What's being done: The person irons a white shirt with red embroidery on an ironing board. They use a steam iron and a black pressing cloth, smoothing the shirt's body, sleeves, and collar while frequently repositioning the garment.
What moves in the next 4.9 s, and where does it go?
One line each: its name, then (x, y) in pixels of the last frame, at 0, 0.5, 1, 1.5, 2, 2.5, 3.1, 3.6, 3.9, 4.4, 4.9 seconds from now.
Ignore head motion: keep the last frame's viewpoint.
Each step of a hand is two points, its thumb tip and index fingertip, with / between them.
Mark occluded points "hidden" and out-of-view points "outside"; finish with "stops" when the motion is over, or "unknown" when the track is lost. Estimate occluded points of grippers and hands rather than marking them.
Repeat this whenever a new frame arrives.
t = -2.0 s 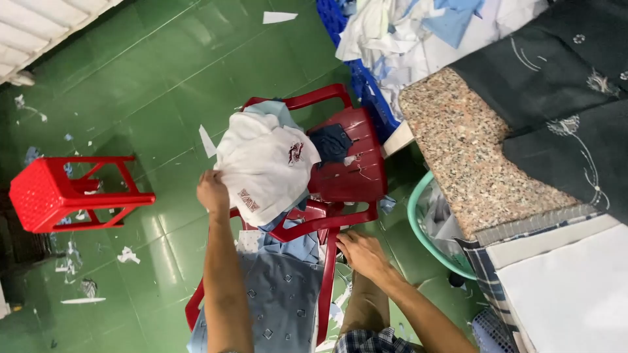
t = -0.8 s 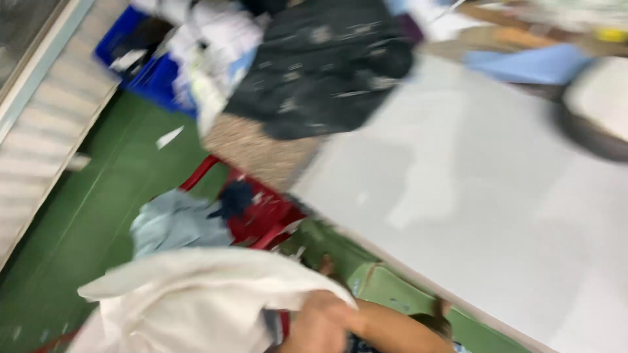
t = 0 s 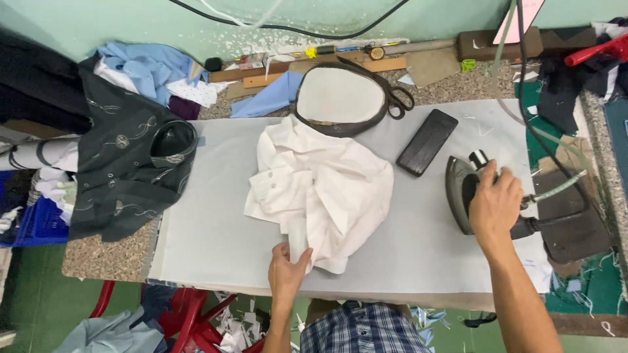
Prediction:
white embroidered shirt: (322, 191) (314, 199) (171, 262) (265, 179) (309, 221) (306, 226) (221, 304) (258, 211) (264, 210) (258, 212) (254, 226)
steam iron: (483, 199) (477, 221) (483, 198) (490, 168) stops
left hand: (308, 248)/(282, 243) (304, 276)/(284, 286) (113, 310)/(93, 303) (177, 143)/(160, 123) (214, 216)/(224, 203) (264, 261)/(278, 253) (16, 163)/(42, 143) (274, 220)/(256, 196) (255, 252)/(243, 237) (322, 286)/(319, 289) (112, 303)/(115, 284)
right hand: (486, 192)/(485, 163) (296, 276)/(285, 246) (489, 192)/(504, 176) (322, 249)/(342, 179) (353, 250)/(343, 253) (324, 286)/(331, 242) (290, 315)/(285, 285) (385, 220)/(386, 208) (424, 200)/(430, 194) (418, 199)/(425, 215) (297, 96)/(298, 94)

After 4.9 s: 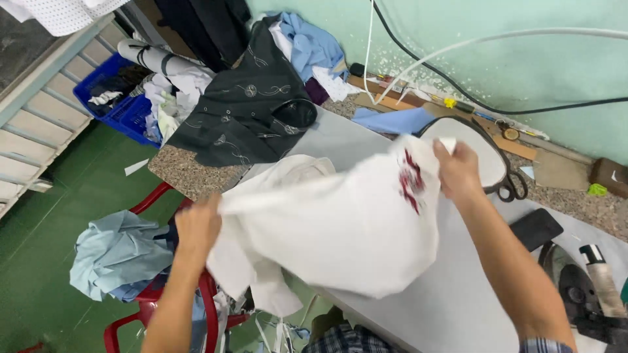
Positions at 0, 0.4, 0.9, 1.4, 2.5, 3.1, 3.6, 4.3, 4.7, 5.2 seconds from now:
white embroidered shirt: (329, 221) (368, 150) (336, 231) (339, 215) (339, 214) (350, 220) (344, 226) (343, 208) stops
steam iron: (584, 294) (584, 294) (584, 294) (584, 294) (584, 294) (584, 294) (584, 294) (575, 310) (568, 340) (515, 347)
black rectangular pressing block: (533, 231) (533, 231) (533, 231) (533, 231) (533, 231) (533, 231) (533, 231) (521, 233) (431, 235) (325, 251)
left hand: (205, 218)/(215, 204) (224, 243)/(224, 237) (271, 335)/(286, 321) (369, 273)/(365, 248) outside/(388, 334) (349, 317)/(343, 312) (340, 323)/(342, 326) (530, 257)/(525, 226) (439, 264)/(436, 233) (337, 265)/(327, 241)
right hand: (448, 140)/(446, 138) (569, 148)/(585, 127) (498, 272)/(499, 256) (403, 237)/(404, 221) (452, 275)/(465, 262) outside outside/(405, 328) (579, 349)/(608, 326) (569, 316)/(584, 317) (505, 347)/(530, 327)

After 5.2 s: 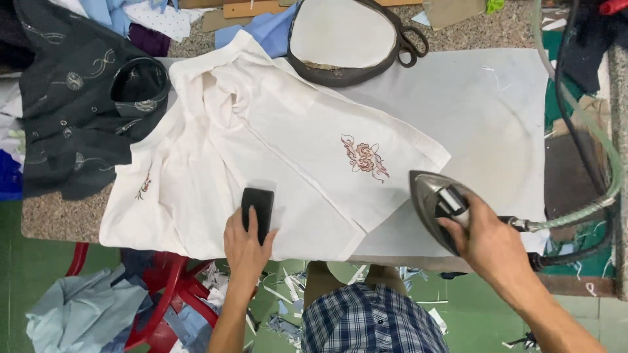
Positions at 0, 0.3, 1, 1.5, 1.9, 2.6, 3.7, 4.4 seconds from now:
steam iron: (456, 214) (369, 237) (327, 191) (303, 167) (295, 158) (270, 141) (272, 142) (305, 182)
black rectangular pressing block: (257, 214) (254, 226) (254, 226) (254, 226) (254, 226) (251, 213) (238, 217) (246, 153)
left hand: (270, 225)/(247, 207) (304, 205)/(308, 183) (276, 174)/(282, 153) (244, 137)/(256, 110) (242, 139)/(254, 107) (252, 205)/(232, 185) (207, 220)/(234, 196) (244, 166)/(231, 139)
right hand: (446, 221)/(463, 187) (355, 240)/(371, 228) (307, 190)/(324, 181) (279, 162)/(297, 154) (274, 159)/(292, 151) (246, 130)/(265, 128) (247, 130)/(264, 129) (282, 169)/(298, 169)

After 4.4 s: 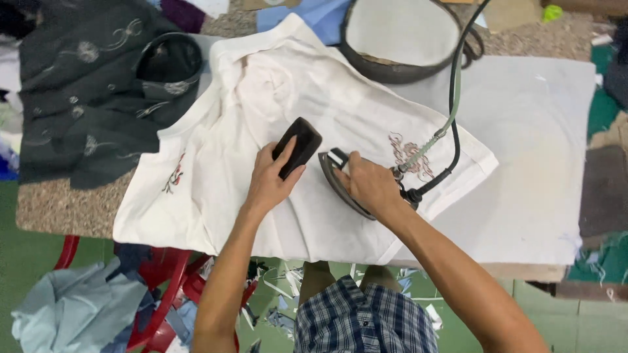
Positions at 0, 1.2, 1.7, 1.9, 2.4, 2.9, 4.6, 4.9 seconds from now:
white embroidered shirt: (289, 152) (289, 152) (289, 152) (289, 152) (289, 152) (289, 152) (469, 215) (368, 63)
steam iron: (361, 184) (414, 236) (419, 240) (440, 249) (549, 223) (552, 154) (556, 164) (556, 164)
black rectangular pressing block: (294, 149) (333, 167) (318, 150) (338, 173) (489, 126) (511, 96) stops
left hand: (296, 164)/(285, 134) (324, 181)/(360, 170) (325, 167)/(342, 142) (341, 190)/(363, 167) (505, 143)/(518, 114) (438, 213)/(427, 187) unknown
right hand: (340, 169)/(357, 170) (395, 234)/(413, 235) (403, 236)/(420, 237) (427, 248)/(442, 247) (556, 212)/(575, 207) (566, 163)/(586, 139) (575, 204)/(538, 164) outside

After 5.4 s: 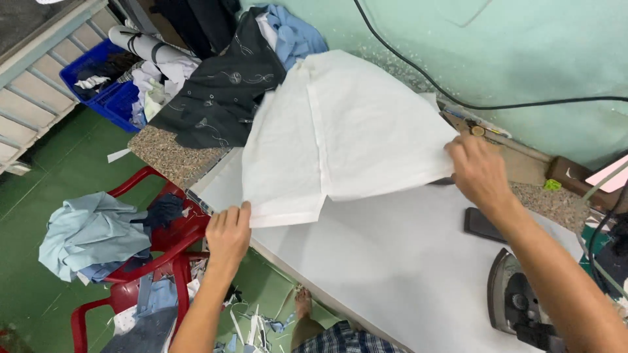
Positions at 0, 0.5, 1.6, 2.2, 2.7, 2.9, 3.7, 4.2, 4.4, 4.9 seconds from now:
white embroidered shirt: (339, 137) (348, 168) (360, 187) (358, 191) (353, 188) stops
steam iron: (525, 304) (525, 304) (525, 304) (525, 304) (525, 304) (525, 304) (495, 320) (373, 295) (366, 274) (353, 224)
left hand: (236, 208)/(244, 206) (296, 268)/(295, 254) (343, 218)/(344, 208) (323, 181)/(317, 165) (356, 255)/(357, 230) (366, 274)/(367, 248) (335, 260)/(339, 243) (332, 234)/(346, 218) (329, 219)/(342, 204) (329, 177)/(337, 168)
right hand: (461, 153)/(455, 146) (441, 224)/(440, 226) (348, 207)/(345, 198) (346, 167)/(350, 154) (399, 262)/(408, 249) (494, 316)/(523, 306) (495, 297)/(512, 292) (357, 279)/(374, 280) (352, 256)/(369, 257) (339, 204)/(352, 209)

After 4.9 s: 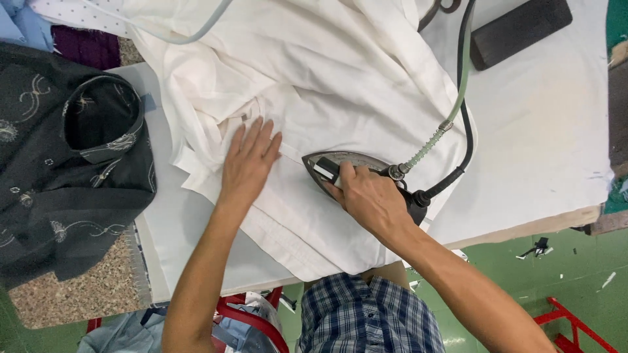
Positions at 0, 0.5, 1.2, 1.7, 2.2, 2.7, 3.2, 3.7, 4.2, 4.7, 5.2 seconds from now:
steam iron: (358, 181) (348, 176) (307, 154) (427, 219) (397, 202) (337, 179) (309, 162) (305, 156) (370, 202) (411, 220) (419, 219)
left hand: (281, 152)/(281, 132) (254, 153)/(259, 111) (244, 166)/(224, 142) (342, 203)/(336, 169) (332, 197)/(326, 164) (271, 178)/(251, 147) (263, 179)/(239, 148) (276, 180)/(257, 150) (285, 176)/(275, 144) (303, 173)/(291, 138) (318, 172)/(305, 139)
right hand: (332, 188)/(351, 179) (314, 183)/(333, 168) (270, 154)/(294, 147) (403, 230)/(424, 216) (377, 214)/(394, 200) (303, 181)/(327, 172) (277, 160)/(300, 155) (274, 160)/(293, 153) (344, 212)/(361, 205) (387, 227)/(411, 218) (399, 235)/(417, 228)

